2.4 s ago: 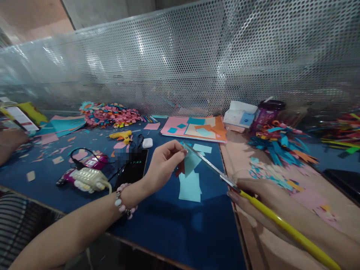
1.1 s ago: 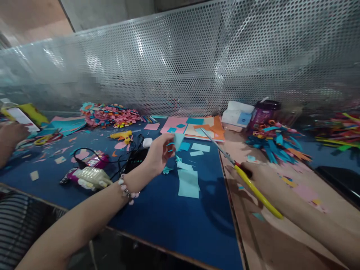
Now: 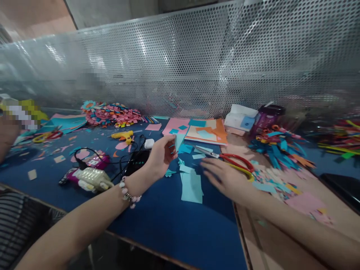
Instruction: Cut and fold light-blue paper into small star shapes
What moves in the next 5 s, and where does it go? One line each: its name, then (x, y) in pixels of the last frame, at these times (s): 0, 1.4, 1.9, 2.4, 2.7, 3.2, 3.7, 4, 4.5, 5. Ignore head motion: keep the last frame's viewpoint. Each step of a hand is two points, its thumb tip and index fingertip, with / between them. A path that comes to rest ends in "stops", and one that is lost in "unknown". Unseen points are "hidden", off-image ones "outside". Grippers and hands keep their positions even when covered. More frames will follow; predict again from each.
folded light-blue paper piece: (179, 141) (190, 148) (193, 149) (198, 155) (202, 162) (202, 168) (202, 168) (201, 166) (203, 164) (205, 165)
left hand: (176, 136)/(173, 140) (187, 146)/(183, 148) (193, 151)/(187, 150) (195, 154)/(191, 155) (201, 162)/(196, 161) (203, 163)/(200, 167) (202, 165)/(202, 165) (199, 164)/(201, 162) (204, 164)/(204, 163) (206, 169)/(205, 168)

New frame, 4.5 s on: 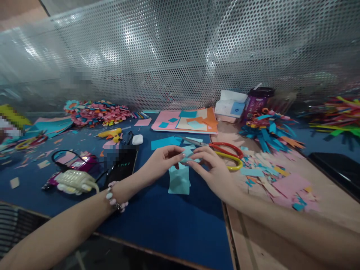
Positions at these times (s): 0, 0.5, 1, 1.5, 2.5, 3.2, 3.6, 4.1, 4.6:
right hand: (190, 161)/(190, 161) (192, 157)/(195, 155) (192, 157)/(194, 159) (190, 160)/(193, 161) (188, 159)/(191, 159) (191, 156)/(193, 166) (190, 156)/(189, 165) (187, 161)/(185, 167) (185, 164)/(185, 169)

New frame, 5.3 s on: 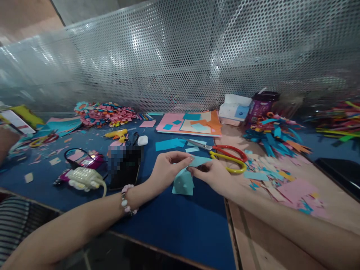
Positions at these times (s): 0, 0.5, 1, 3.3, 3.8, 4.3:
scissors with red and yellow handles: (215, 151) (215, 151) (215, 151) hidden (217, 165) (218, 165)
folded light-blue paper piece: (192, 164) (189, 152) (192, 162) (175, 145) (170, 141) (169, 140)
left hand: (192, 160)/(192, 159) (183, 150)/(184, 148) (190, 160)/(189, 158) (181, 148)/(181, 148) (177, 143)/(175, 141) (176, 142)/(173, 141)
right hand: (187, 170)/(192, 178) (230, 173)/(226, 175) (198, 165)/(199, 168) unknown

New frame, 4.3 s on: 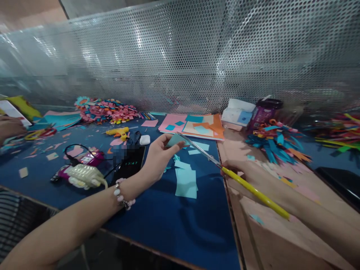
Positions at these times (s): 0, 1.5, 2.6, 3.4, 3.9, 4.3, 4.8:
scissors with red and yellow handles: (223, 169) (222, 169) (223, 171) (222, 157) (217, 163) (214, 169) (212, 170)
left hand: (184, 143)/(180, 142) (186, 145)/(181, 145) (185, 145)/(182, 145) (177, 138)/(176, 143) (178, 139)/(177, 144) stops
right hand: (224, 177)/(223, 179) (225, 176)/(226, 181) (225, 178)/(225, 182) (224, 165)/(231, 161) unknown

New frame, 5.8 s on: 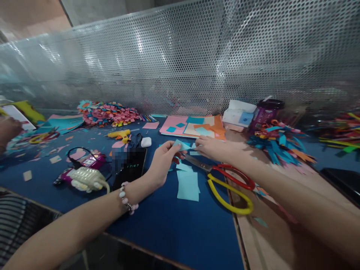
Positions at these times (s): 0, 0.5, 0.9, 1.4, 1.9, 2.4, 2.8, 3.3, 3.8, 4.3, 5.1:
scissors with red and yellow handles: (214, 173) (214, 173) (214, 173) (214, 173) (213, 171) (212, 171) (218, 153) (222, 146) (232, 142) (232, 164) (225, 176)
folded light-blue paper piece: (181, 146) (180, 146) (177, 152) (182, 153) (183, 150) (187, 157) (184, 154) (185, 150) (187, 154) (190, 156) (192, 158)
left hand: (182, 145)/(180, 150) (181, 145)/(179, 149) (178, 146)/(177, 148) (187, 151)/(182, 150) (188, 152)/(185, 147) (190, 156)/(187, 143) (186, 150)/(186, 142) (185, 148)/(185, 141) (188, 152)/(188, 146) (189, 149)/(186, 150) (189, 150)/(184, 149)
right hand: (198, 151)/(198, 153) (197, 152)/(198, 153) (198, 151)/(198, 152) (236, 156)/(236, 158) (218, 179)/(226, 178) (218, 179)/(225, 173) (223, 166)/(219, 165) (232, 162)/(226, 165) (241, 159)/(222, 158) (224, 175)/(223, 165) (222, 184)/(215, 178)

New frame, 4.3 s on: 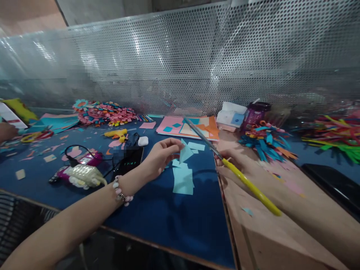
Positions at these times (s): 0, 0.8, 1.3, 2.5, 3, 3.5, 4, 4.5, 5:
scissors with red and yellow handles: (223, 160) (218, 171) (217, 172) (217, 173) (216, 172) (216, 173) (254, 181) (206, 157) (201, 154)
folded light-blue paper piece: (185, 152) (186, 154) (187, 155) (188, 157) (188, 156) (187, 157) (188, 150) (173, 141) (174, 142)
left hand: (184, 146)/(181, 147) (184, 146)/(179, 146) (184, 147)/(179, 146) (185, 149)/(180, 147) (184, 150)/(180, 147) (183, 150)/(180, 148) (186, 144)/(183, 143) (170, 134)/(169, 134) (172, 135)/(170, 135)
right hand: (216, 169)/(216, 160) (214, 177)/(208, 173) (212, 179)/(210, 178) (214, 179)/(211, 180) (213, 179)/(215, 182) (214, 180)/(216, 184) (244, 184)/(260, 198) (208, 161)/(216, 164) (199, 164)/(197, 162)

